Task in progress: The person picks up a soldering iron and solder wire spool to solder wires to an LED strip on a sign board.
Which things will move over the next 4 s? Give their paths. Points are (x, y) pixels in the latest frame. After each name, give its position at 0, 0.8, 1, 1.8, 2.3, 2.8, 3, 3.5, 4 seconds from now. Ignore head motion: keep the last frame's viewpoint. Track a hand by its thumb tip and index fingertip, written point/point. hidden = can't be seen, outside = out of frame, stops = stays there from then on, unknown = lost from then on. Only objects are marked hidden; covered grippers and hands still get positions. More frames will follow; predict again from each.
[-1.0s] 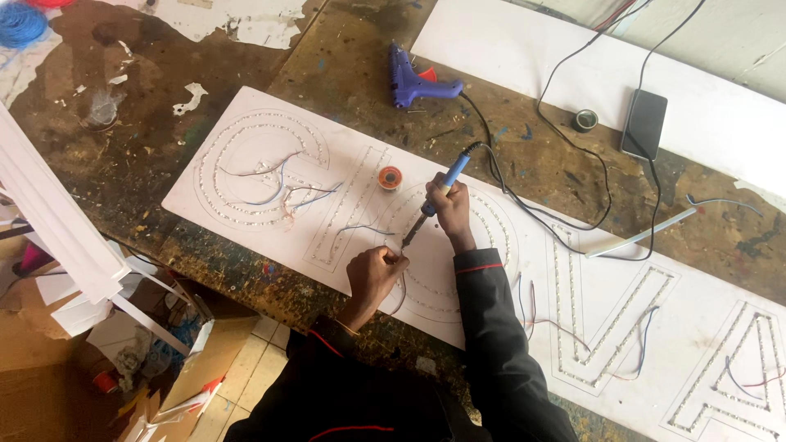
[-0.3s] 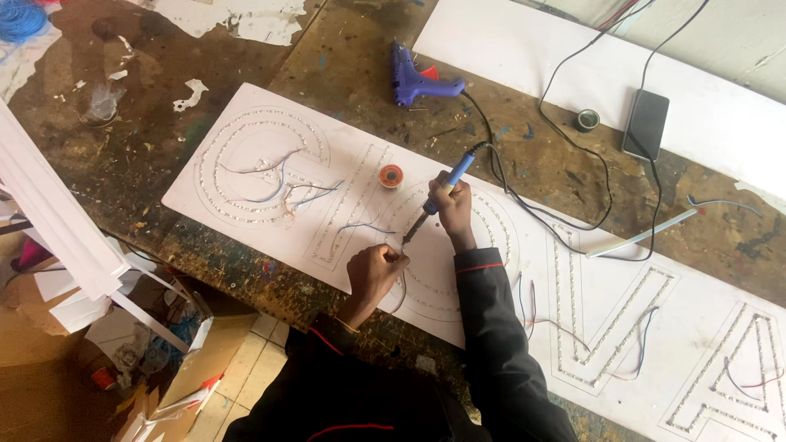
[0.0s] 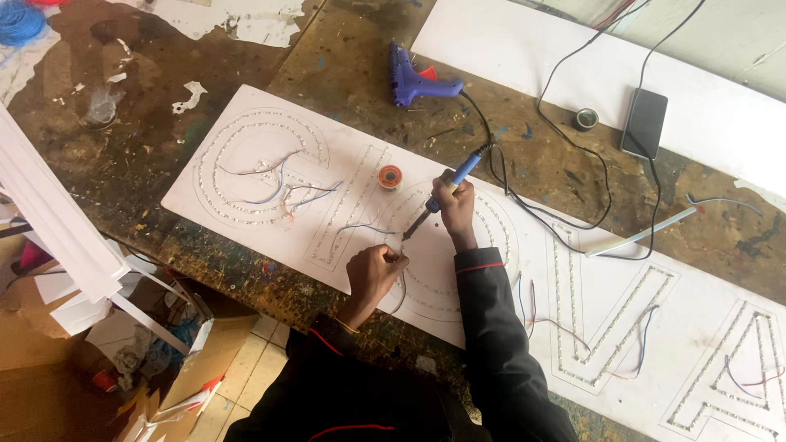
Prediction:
left hand: (406, 259)/(397, 264) (408, 259)/(398, 264) (409, 257)/(398, 263) (410, 258)/(397, 264) (410, 256)/(397, 265) (410, 258)/(397, 265) (410, 258)/(397, 265) (407, 258)/(394, 264) (392, 249)/(391, 255)

